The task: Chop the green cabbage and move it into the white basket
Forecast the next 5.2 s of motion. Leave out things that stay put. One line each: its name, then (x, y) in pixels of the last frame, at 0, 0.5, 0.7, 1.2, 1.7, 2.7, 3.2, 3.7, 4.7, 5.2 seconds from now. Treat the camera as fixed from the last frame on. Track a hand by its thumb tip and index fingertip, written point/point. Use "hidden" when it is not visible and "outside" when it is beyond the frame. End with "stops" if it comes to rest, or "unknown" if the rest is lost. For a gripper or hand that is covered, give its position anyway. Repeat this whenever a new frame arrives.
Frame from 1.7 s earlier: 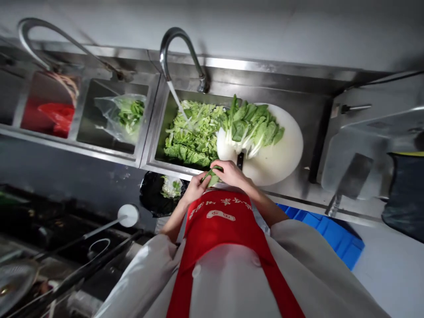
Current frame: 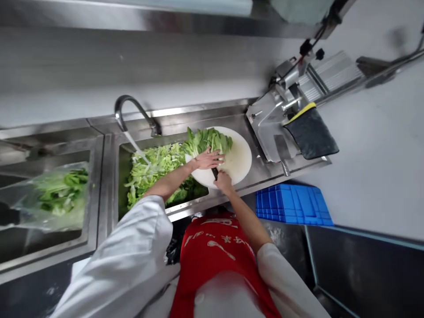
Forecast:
black-handled kitchen knife: (215, 172) (241, 182) (256, 190) (250, 166) (250, 162) (250, 154) (252, 158) (242, 155) stops
bunch of leafy green cabbage: (208, 144) (211, 144) (214, 143) (221, 141) (222, 154) (226, 149) (225, 153) (221, 158) stops
left hand: (218, 166)/(225, 165) (232, 156)/(235, 153) (208, 150)/(217, 142) (221, 155)/(229, 152) (237, 161)/(235, 142) (205, 141)/(207, 136) (239, 135)/(241, 137) (228, 147)/(225, 138) (234, 166)/(230, 145) (232, 154)/(223, 137)
right hand: (217, 181)/(221, 175) (255, 209)/(254, 208) (272, 227)/(273, 227) (255, 188)/(255, 188) (253, 174)/(253, 174) (254, 167)/(254, 169) (257, 175)/(256, 176) (251, 171)/(251, 171) unknown

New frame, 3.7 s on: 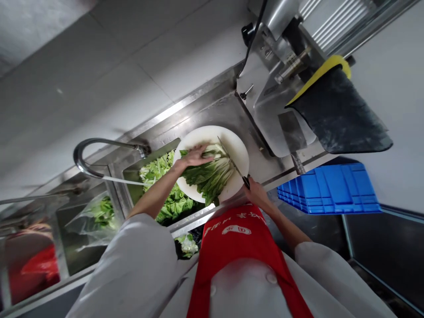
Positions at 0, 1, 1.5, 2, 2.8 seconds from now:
left hand: (211, 161)/(208, 146) (225, 180)/(213, 157) (218, 168)/(204, 148) (186, 149)/(186, 146) (216, 170)/(214, 163)

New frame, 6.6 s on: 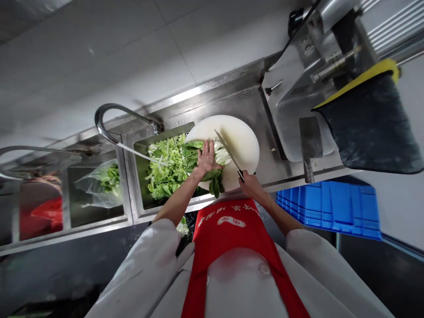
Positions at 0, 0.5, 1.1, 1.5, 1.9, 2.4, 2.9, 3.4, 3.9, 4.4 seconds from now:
black-handled kitchen knife: (229, 155) (229, 143) (215, 142) (215, 141) (208, 159) (198, 156) (220, 166) (218, 167) (261, 171) (233, 185)
bunch of leafy green cabbage: (207, 162) (208, 163) (207, 164) (209, 164) (212, 166) (213, 164) (211, 161) (216, 155) (220, 155) (216, 162)
left hand: (223, 166)/(213, 141) (220, 161)/(212, 145) (221, 163)/(211, 145) (208, 154)/(196, 141) (211, 170)/(193, 153) (215, 170)/(196, 157) (232, 182)/(209, 164) (191, 174)/(172, 169) (207, 144)/(194, 137) (220, 168)/(207, 158)
right hand: (242, 177)/(244, 176) (242, 167)/(246, 166) (230, 161)/(234, 161) (229, 159)/(233, 159) (228, 179)/(233, 178) (213, 169)/(219, 167) (238, 181)/(243, 179) (236, 181)/(241, 179) (274, 197)/(278, 199) (240, 212)/(241, 213)

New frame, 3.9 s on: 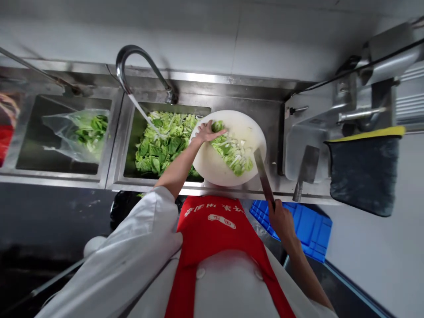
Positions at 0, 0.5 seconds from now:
black-handled kitchen knife: (264, 177) (234, 180)
bunch of leafy green cabbage: (231, 149) (223, 154)
left hand: (223, 134)/(210, 122) (226, 161)/(216, 147)
right hand: (269, 203)/(271, 206) (234, 207)/(233, 208)

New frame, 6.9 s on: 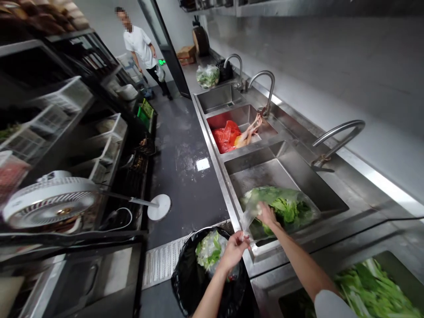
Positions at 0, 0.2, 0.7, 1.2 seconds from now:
clear plastic bag of greens: (278, 210) (278, 215) (281, 222) (280, 234)
bunch of leafy green cabbage: (278, 210) (279, 214) (273, 212) (306, 229)
left hand: (252, 241)/(249, 240) (253, 245)/(251, 243) (254, 244)/(252, 240) (285, 270)/(285, 268)
right hand: (260, 217)/(257, 207) (272, 217)/(273, 209) (283, 209)/(288, 201) (335, 248)/(346, 234)

